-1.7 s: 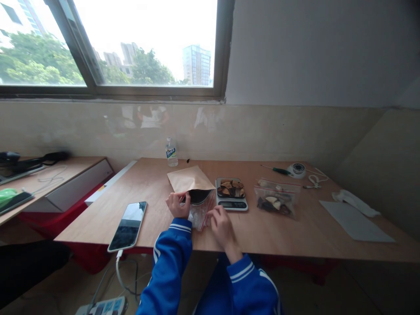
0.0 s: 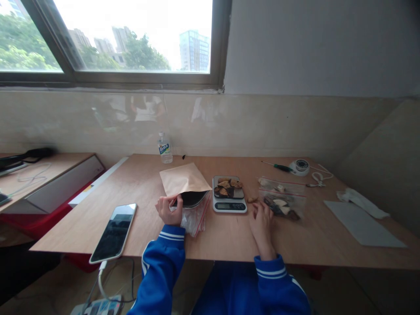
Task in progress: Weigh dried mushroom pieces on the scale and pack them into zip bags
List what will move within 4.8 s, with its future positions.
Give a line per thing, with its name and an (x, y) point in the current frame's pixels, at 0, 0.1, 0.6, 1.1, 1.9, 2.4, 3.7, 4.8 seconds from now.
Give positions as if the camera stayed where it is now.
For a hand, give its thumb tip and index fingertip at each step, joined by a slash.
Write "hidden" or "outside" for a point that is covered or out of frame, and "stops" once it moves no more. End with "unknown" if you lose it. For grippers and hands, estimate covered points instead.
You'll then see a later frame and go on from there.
dark mushroom piece: hidden hidden (238, 192) (238, 191) (252, 202) (251, 201) (251, 203) hidden
left hand: (178, 196)/(177, 199) (178, 195)/(177, 198) (178, 195)/(177, 199) (181, 195)/(180, 199) (180, 195)/(180, 199) (181, 195)/(180, 199) (180, 196)/(179, 200) (169, 193)/(168, 194)
right hand: (255, 210)/(252, 205) (254, 210)/(252, 205) (254, 209)/(252, 205) (243, 202)/(242, 195) (257, 206)/(257, 191) (255, 206)/(252, 199) (253, 207)/(254, 203) (251, 203)/(246, 203)

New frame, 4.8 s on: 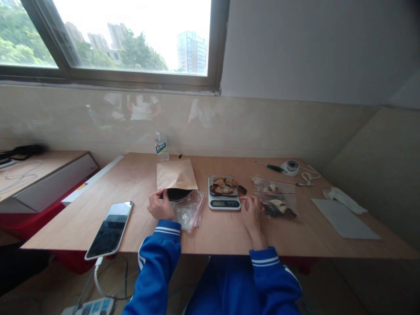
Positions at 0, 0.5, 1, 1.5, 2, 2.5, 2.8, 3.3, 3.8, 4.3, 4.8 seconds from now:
clear zip bag with red seal: hidden hidden (194, 212) (201, 216) (212, 220) (216, 218) (212, 225) (199, 222) (202, 224) (207, 218) (204, 220)
left hand: (166, 190)/(165, 191) (163, 192)/(162, 190) (195, 218)/(195, 212) (203, 217)/(202, 216) (203, 214)/(201, 218) (203, 217)/(202, 222) (215, 222)/(212, 226) (195, 214)/(190, 225) (196, 208)/(196, 222) (199, 202)/(203, 215) (194, 203)/(196, 218)
right hand: (245, 201)/(240, 200) (244, 201)/(240, 202) (244, 202)/(240, 202) (245, 199)/(241, 199) (224, 217)/(224, 224) (233, 213)/(231, 219) (217, 223)/(214, 229) (236, 207)/(229, 206) (229, 191)/(229, 192) (224, 191)/(217, 189) (214, 189)/(215, 185)

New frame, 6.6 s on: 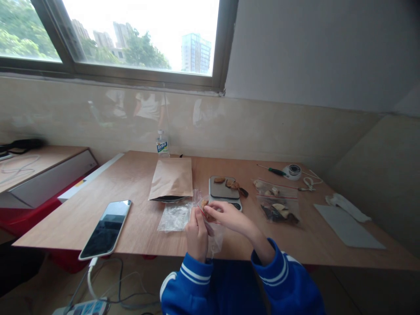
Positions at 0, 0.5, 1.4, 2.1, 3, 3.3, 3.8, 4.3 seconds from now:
clear zip bag with red seal: (211, 228) (212, 224) (211, 226) (207, 220) (203, 222) (201, 221) (203, 222) (210, 228)
bunch of dried mushroom pieces: (209, 215) (213, 226) (213, 228) (209, 222) (204, 224) (203, 223) (204, 224) (210, 232)
few dried mushroom slices: (226, 182) (224, 182) (213, 212) (209, 213) (205, 221) (204, 220) hidden hidden
brown mushroom piece: hidden hidden (242, 182) (242, 181) (220, 200) (224, 200) (201, 214) hidden
left hand: (199, 209)/(205, 219) (199, 209)/(205, 217) (199, 209)/(205, 216) (195, 208)/(200, 218) (189, 211)/(194, 221) (189, 211)/(194, 221) (190, 212)/(194, 223) (201, 218)/(202, 224)
right hand: (205, 208)/(205, 216) (218, 185)/(219, 175) (206, 205)/(202, 191) (242, 179)/(240, 179) (218, 201)/(213, 194) (224, 194)/(221, 193) (239, 196)/(227, 195) (220, 228)/(222, 211)

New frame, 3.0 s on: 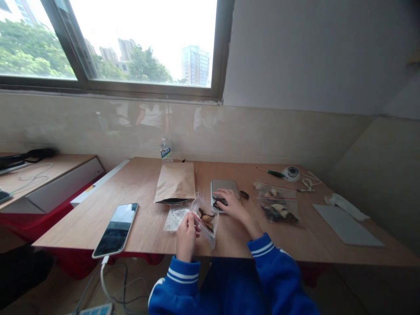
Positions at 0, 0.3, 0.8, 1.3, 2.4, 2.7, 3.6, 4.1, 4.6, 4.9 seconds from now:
clear zip bag with red seal: (205, 221) (204, 220) (205, 221) (212, 226) (232, 230) (229, 229) (225, 232) stops
bunch of dried mushroom pieces: (207, 223) (205, 222) (207, 223) (212, 230) (230, 231) (228, 231) (225, 237) stops
brown mushroom piece: (221, 201) (225, 201) (204, 213) hidden hidden hidden hidden hidden hidden hidden
left hand: (192, 211)/(197, 221) (192, 211)/(198, 221) (193, 211)/(198, 222) (203, 216)/(205, 222) (211, 219)/(211, 218) (213, 221)/(212, 218) (206, 219)/(205, 217) (206, 220)/(205, 217) (206, 221)/(205, 216) (205, 222)/(204, 220)
right hand: (219, 202)/(214, 196) (225, 195)/(222, 194) (237, 195)/(227, 195) (221, 225)/(223, 211) (260, 222)/(249, 220) (253, 222)/(252, 220) (249, 224)/(245, 222) (252, 226)/(249, 223) stops

